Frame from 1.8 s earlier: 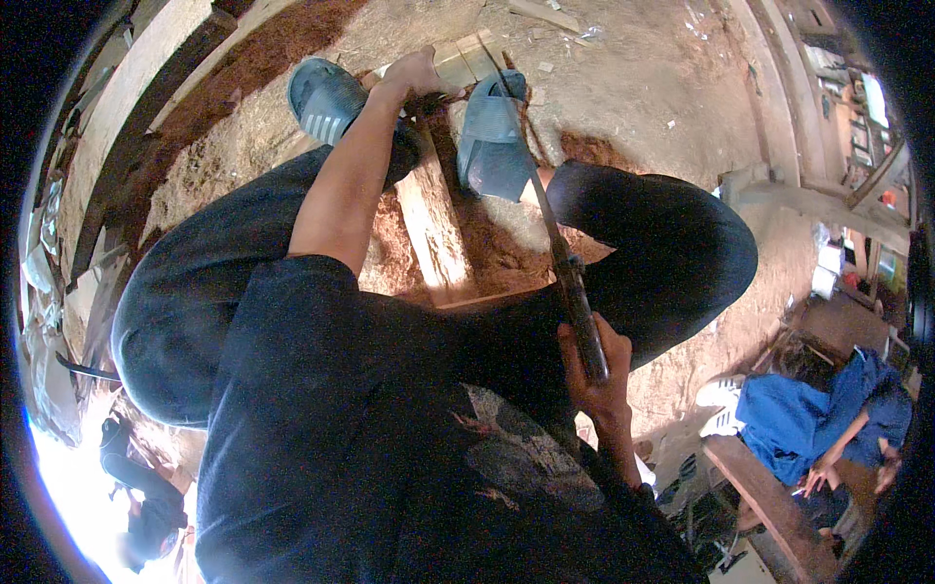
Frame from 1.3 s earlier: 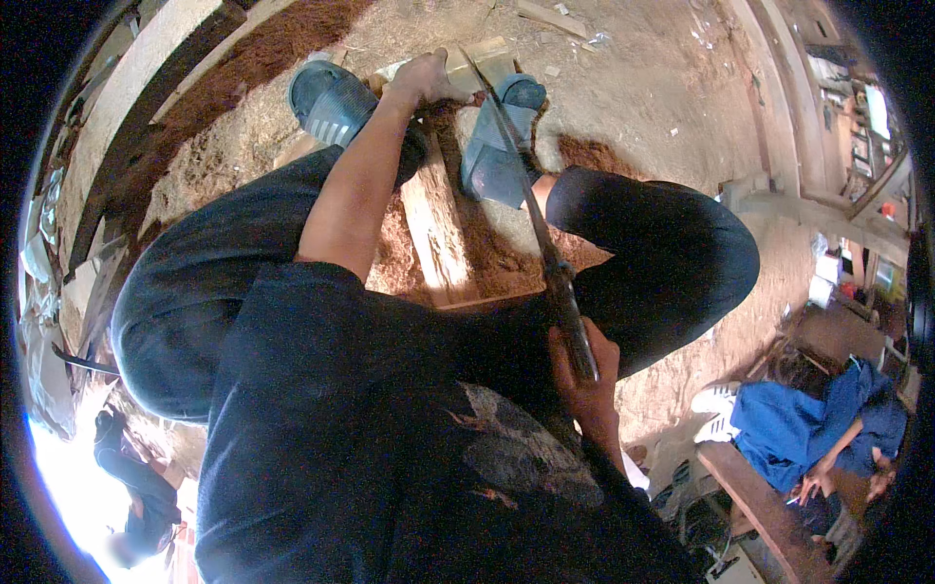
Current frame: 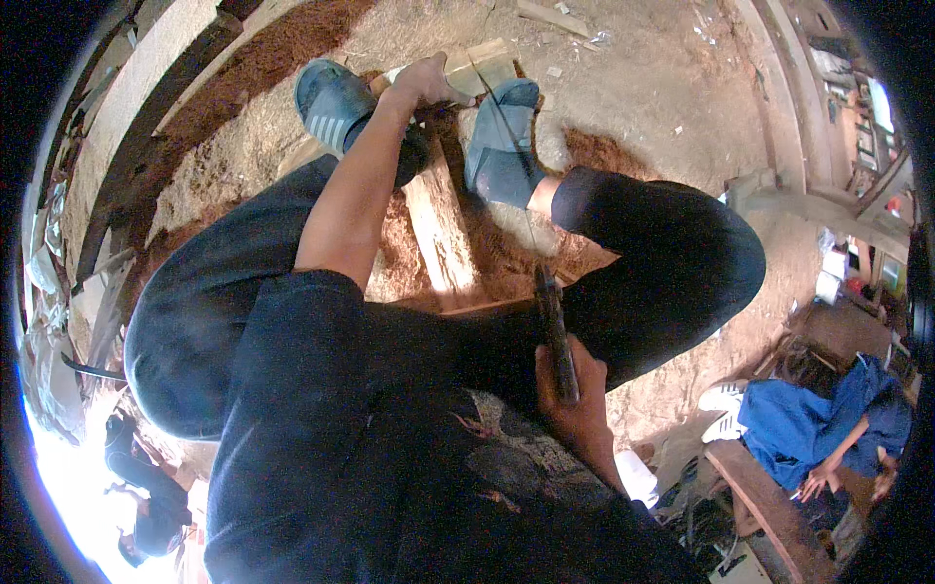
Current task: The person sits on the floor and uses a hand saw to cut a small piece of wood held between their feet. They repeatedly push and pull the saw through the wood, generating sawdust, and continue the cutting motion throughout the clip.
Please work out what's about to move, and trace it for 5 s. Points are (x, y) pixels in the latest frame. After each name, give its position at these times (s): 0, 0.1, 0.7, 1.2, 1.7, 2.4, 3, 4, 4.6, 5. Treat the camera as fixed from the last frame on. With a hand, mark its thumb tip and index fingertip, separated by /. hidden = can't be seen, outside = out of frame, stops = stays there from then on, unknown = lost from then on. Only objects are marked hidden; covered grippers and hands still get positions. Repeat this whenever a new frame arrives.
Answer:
hand saw: (536, 251) (531, 228) (493, 229) (537, 249) (534, 221) (552, 255) (551, 251) (561, 256) (509, 122) (482, 83)
left hand: (469, 109)/(442, 69) (469, 105)/(441, 66) (466, 101)/(434, 58) (462, 105)/(433, 67) (464, 102)/(436, 59) (466, 102)/(435, 62) (463, 102)/(433, 66) (457, 91)/(427, 53) (434, 56)/(428, 58) (437, 53)/(423, 69)
right hand: (539, 335)/(544, 337) (536, 326)/(541, 323) (521, 336)/(527, 343) (542, 330)/(549, 336) (549, 324)/(564, 275) (554, 339)/(570, 292) (562, 331)/(576, 284) (586, 387)/(604, 343) (526, 198)/(538, 166) (503, 153)/(513, 127)

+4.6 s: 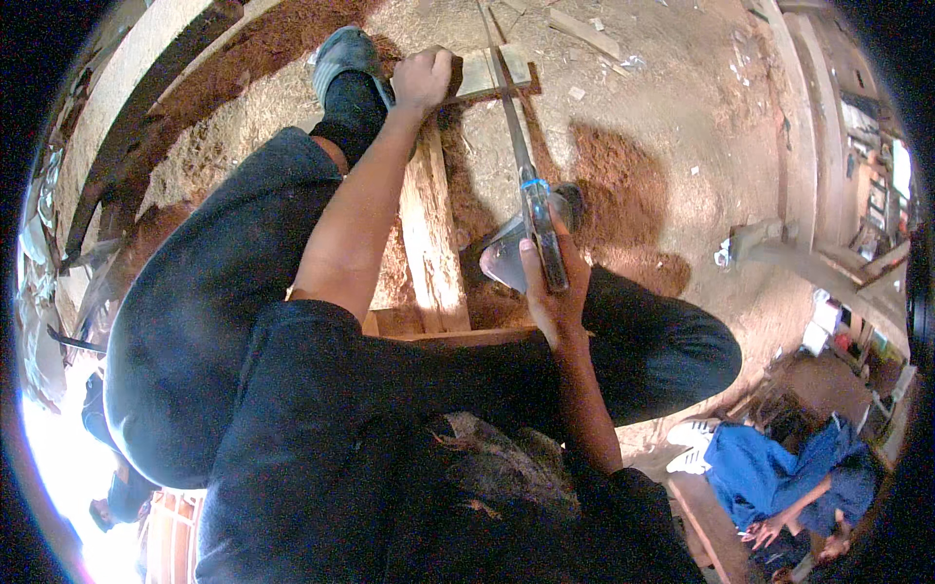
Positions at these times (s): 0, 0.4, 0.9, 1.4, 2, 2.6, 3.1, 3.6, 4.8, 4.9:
hand saw: (522, 153) (499, 100) (506, 178) (505, 157) (510, 179) (511, 177) (501, 130) (499, 130) (501, 117) (494, 119)
short wooden plank: (462, 74) (469, 76) (469, 84) (466, 80) (462, 74) (470, 80) (459, 75) (458, 75) (512, 110) (512, 110)
left hand: (452, 58)/(446, 57) (456, 55)/(438, 68) (453, 57)/(442, 67) (450, 56)/(434, 65) (445, 55)/(431, 65) (447, 57)/(435, 67) (441, 53)/(430, 64) (431, 49)/(424, 50) outside unknown
right hand: (525, 241)/(544, 206) (509, 183)/(525, 153) (517, 262)/(533, 225) (501, 250)/(526, 201) (507, 267)/(537, 218) (517, 269)/(535, 223) (515, 236)/(535, 182) (495, 232)/(520, 182) (494, 216)/(517, 179) (494, 216)/(518, 178)

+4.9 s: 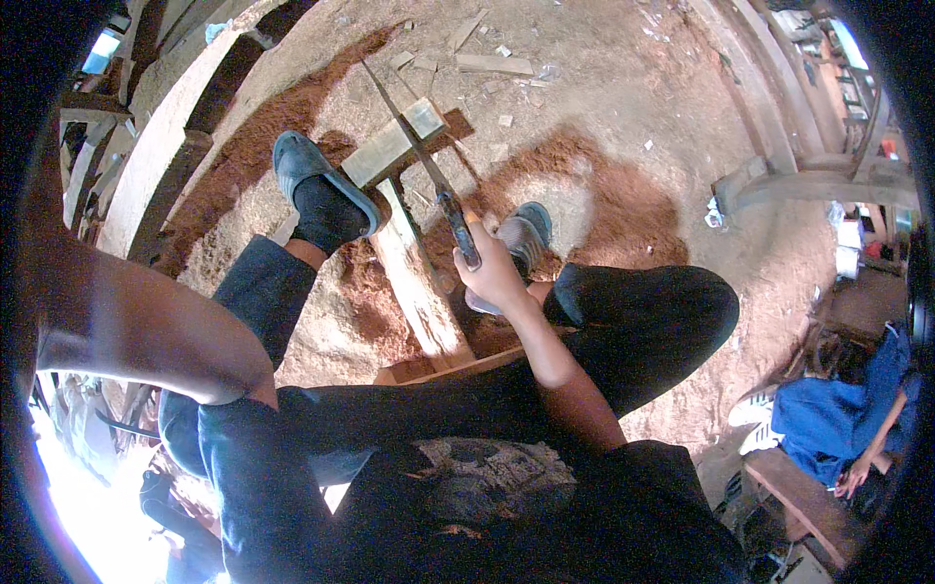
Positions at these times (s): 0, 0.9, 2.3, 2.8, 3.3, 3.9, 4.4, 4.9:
short wooden plank: (370, 161) (391, 148) (390, 152) (391, 151) (390, 151) (390, 151) (370, 165) (370, 165)
left hand: (158, 79)/(203, 64) (399, 164)/(367, 138) (407, 185)/(371, 140) (407, 186)/(371, 140) unknown
right hand: (461, 253)/(470, 214) (459, 259)/(470, 203) (463, 256)/(473, 205) (466, 261)/(474, 202) (462, 258)/(474, 201) (471, 268)/(487, 215) (471, 258)/(494, 222) (464, 256)/(481, 221)

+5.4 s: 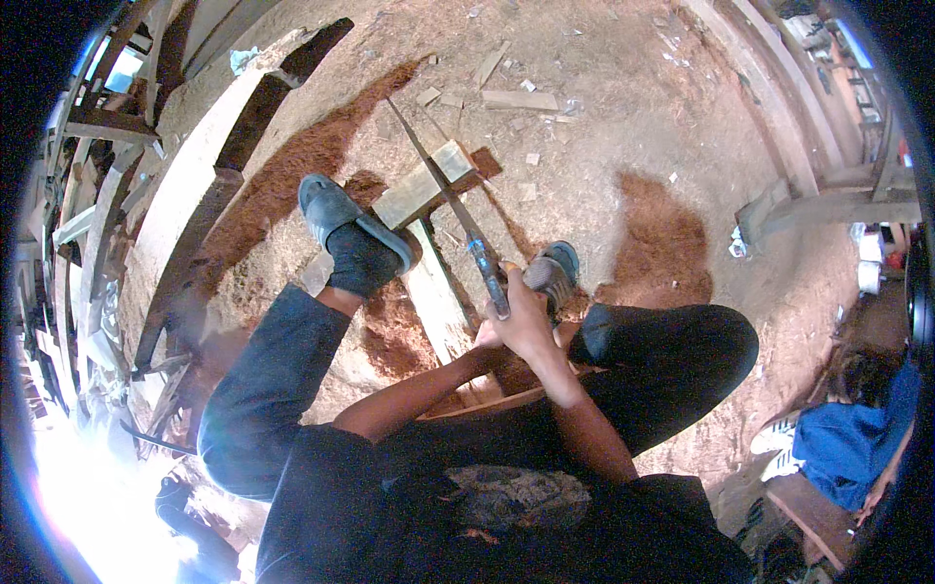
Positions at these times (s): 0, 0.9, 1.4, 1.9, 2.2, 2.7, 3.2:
hand saw: (460, 212) (458, 217) (463, 220) (563, 292) (545, 277) (536, 56) (414, 59)
short wooden plank: (396, 204) (396, 204) (396, 204) (425, 183) (400, 206) (370, 244) (364, 249)
left hand: (522, 348)/(516, 327) (516, 345)/(509, 329) (455, 287)/(452, 281) (441, 197)/(414, 168) (439, 191)/(427, 167) (445, 228)/(419, 188) (429, 270)/(416, 230)
right hand: (488, 301)/(504, 265) (485, 309)/(502, 269) (487, 293)/(499, 258) (608, 420)/(628, 369) (619, 411)/(628, 364) (728, 213)/(696, 138) (483, 79)/(476, 64)

